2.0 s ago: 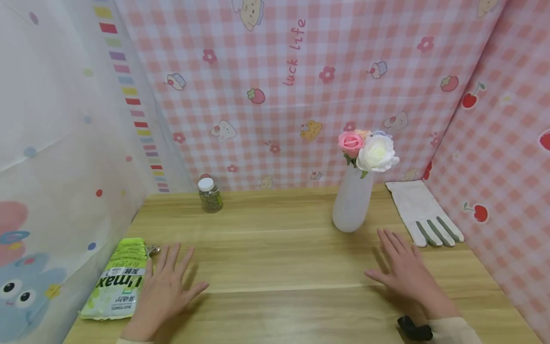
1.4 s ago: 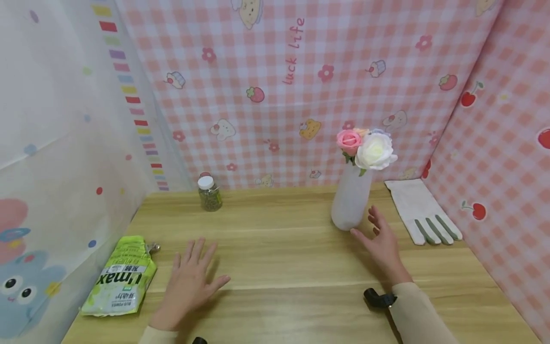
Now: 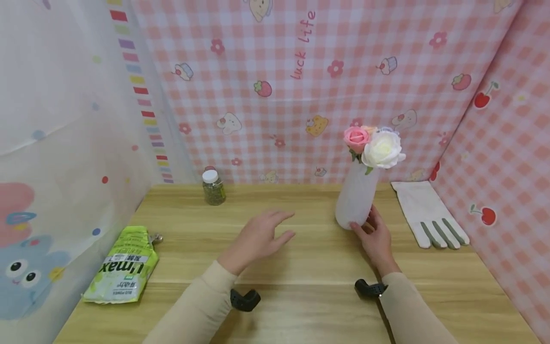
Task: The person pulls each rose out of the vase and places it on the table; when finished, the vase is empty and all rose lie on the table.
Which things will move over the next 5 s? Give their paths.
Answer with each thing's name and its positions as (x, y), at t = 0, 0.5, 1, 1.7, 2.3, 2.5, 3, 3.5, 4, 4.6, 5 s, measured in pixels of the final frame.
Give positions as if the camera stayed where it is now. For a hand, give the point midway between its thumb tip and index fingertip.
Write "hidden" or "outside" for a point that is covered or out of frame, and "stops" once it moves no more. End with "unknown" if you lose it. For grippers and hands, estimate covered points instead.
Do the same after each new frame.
pink rose: (357, 139) (357, 139) (357, 139) (352, 134) (344, 129) (340, 128) (331, 122) (331, 122) (317, 119) (285, 107) (237, 108)
left hand: (293, 220) (347, 174) (356, 162) (354, 157) (351, 148) (349, 146) (344, 140) (344, 140) (337, 135) (311, 121) (269, 117)

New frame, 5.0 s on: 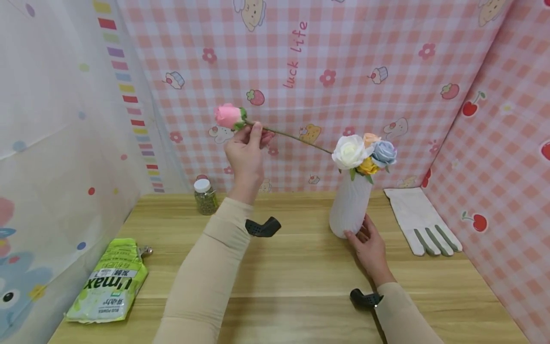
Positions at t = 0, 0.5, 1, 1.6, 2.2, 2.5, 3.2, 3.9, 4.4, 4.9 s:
pink rose: (229, 116) (180, 136) (180, 164) (189, 200) (191, 220) stops
left hand: (261, 125) (213, 150) (193, 187) (190, 219) (190, 235) (190, 236) (190, 235) (193, 224) (254, 194) (318, 171)

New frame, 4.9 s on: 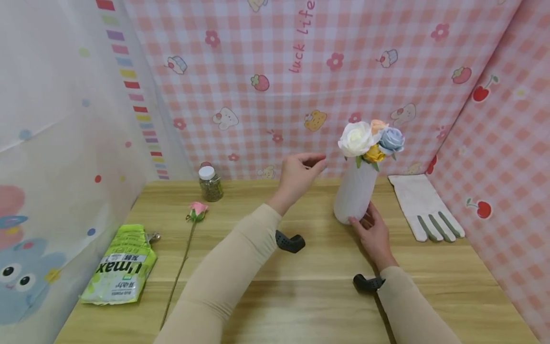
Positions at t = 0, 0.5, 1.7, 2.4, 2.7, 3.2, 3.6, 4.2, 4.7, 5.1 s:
white rose: (356, 140) (356, 141) (342, 132) (325, 124) (324, 124) (309, 108) (285, 100) (212, 108) (203, 133) (212, 153)
left hand: (324, 160) (350, 158) (349, 147) (339, 139) (340, 137) (328, 121) (308, 109) (242, 115) (227, 149) (223, 173)

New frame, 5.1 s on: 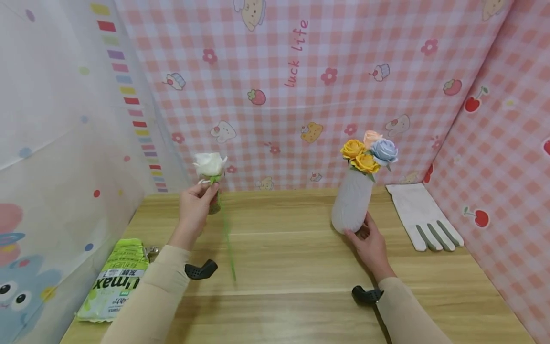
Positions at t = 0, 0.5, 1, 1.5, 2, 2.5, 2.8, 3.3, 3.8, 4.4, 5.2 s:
white rose: (210, 164) (213, 183) (219, 204) (220, 213) (223, 217) (223, 217) (221, 218) (215, 220) stops
left hand: (221, 185) (217, 201) (219, 221) (220, 227) (218, 234) (221, 241) (218, 242) (212, 243) (210, 245) (208, 227) (294, 186)

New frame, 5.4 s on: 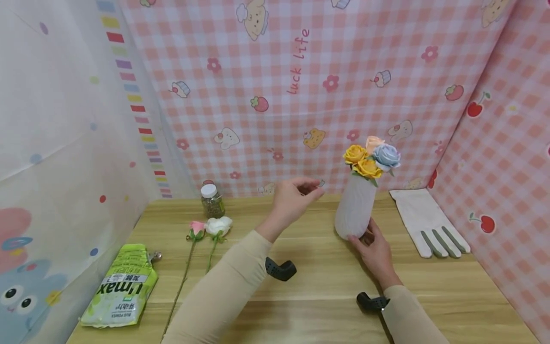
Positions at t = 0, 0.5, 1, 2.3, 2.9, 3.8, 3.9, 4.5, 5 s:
yellow rose: (367, 168) (367, 168) (367, 166) (365, 162) (367, 159) (356, 155) (354, 154) (348, 144) (335, 136)
left hand: (319, 187) (357, 177) (361, 177) (364, 173) (361, 171) (356, 166) (356, 166) (353, 155) (345, 146)
right hand: (353, 222) (354, 222) (355, 222) (354, 211) (355, 212) unknown

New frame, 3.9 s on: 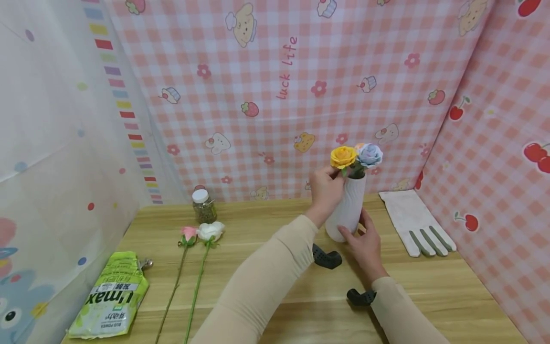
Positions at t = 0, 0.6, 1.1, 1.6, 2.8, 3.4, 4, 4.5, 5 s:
yellow rose: (343, 157) (337, 148) (324, 140) (279, 130) (235, 188) (244, 221) (241, 229) (241, 229) (238, 233)
left hand: (344, 168) (341, 158) (333, 150) (295, 137) (241, 202) (246, 230) (240, 243) (238, 269) (233, 276)

